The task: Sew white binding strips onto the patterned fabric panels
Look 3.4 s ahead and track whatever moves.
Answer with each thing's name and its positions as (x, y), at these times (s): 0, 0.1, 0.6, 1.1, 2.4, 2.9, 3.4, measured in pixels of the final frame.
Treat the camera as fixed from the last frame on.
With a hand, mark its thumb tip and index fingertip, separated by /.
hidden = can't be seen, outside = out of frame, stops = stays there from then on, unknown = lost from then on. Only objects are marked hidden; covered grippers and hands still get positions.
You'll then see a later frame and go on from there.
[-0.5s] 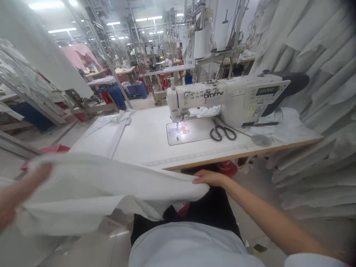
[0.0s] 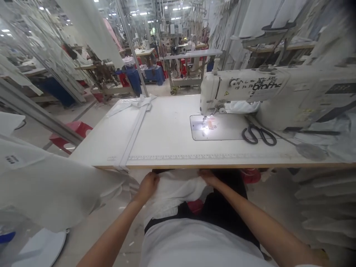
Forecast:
leopard-patterned white fabric panel: (174, 191) (173, 191) (165, 196) (168, 195) (170, 200) (160, 193) (160, 128)
left hand: (158, 179)/(160, 180) (158, 178)/(159, 181) (157, 182)/(158, 184) (160, 182)/(162, 186) (172, 179)/(171, 173) unknown

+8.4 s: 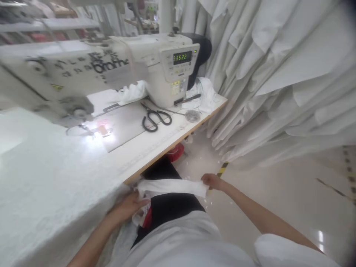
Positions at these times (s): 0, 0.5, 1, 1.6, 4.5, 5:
leopard-patterned white fabric panel: (47, 178) (47, 178) (47, 178) (41, 231) (44, 195) (42, 195)
white binding strip: (172, 187) (138, 212) (110, 191) (106, 217) (99, 178) (100, 181)
right hand: (197, 180)/(196, 179) (156, 210)/(156, 204) (139, 187)/(150, 186) (122, 235)/(121, 238) unknown

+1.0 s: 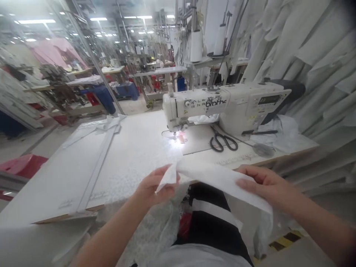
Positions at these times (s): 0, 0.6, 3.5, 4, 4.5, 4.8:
leopard-patterned white fabric panel: (136, 171) (144, 181) (148, 159) (147, 158) (148, 168) (144, 159)
white binding strip: (211, 176) (182, 195) (178, 167) stops
left hand: (167, 171)/(172, 168) (170, 154)/(169, 157) (175, 148)/(178, 143) (175, 152)/(178, 147) (174, 144)/(175, 139) (173, 158)/(172, 148)
right hand: (236, 182)/(236, 187) (187, 216)/(186, 218) unknown

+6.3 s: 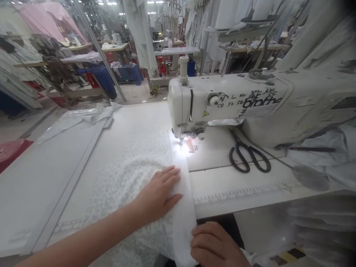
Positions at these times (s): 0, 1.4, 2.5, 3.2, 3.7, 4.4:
leopard-patterned white fabric panel: (133, 182) (138, 174) (141, 194) (136, 186) (135, 155) (138, 142)
white binding strip: (182, 200) (184, 184) (192, 209) (192, 220) (181, 177) (171, 135)
left hand: (180, 193)/(183, 177) (161, 255)/(186, 242) outside (178, 209)/(183, 192) (174, 177)/(178, 161) (175, 169)/(181, 162)
right hand: (196, 251)/(190, 256) (190, 241)/(186, 228) outside outside (198, 211)/(192, 221) (187, 161)/(183, 165)

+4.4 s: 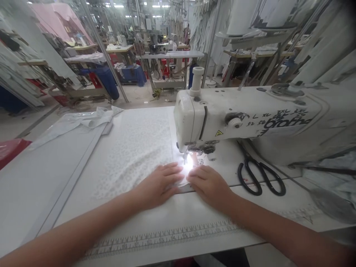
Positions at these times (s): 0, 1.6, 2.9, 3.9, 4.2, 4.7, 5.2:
leopard-patterned white fabric panel: (139, 156) hidden (145, 214) (144, 213) (111, 235) outside outside
white binding strip: (176, 148) hidden (129, 158) (121, 157) (101, 180) (99, 241) (107, 248)
black scissors: (258, 173) (258, 173) (258, 173) (260, 171) outside outside outside
right hand: (193, 179)/(188, 184) (202, 177)/(196, 165) (192, 183)/(188, 166) (262, 174)/(269, 178) outside outside outside

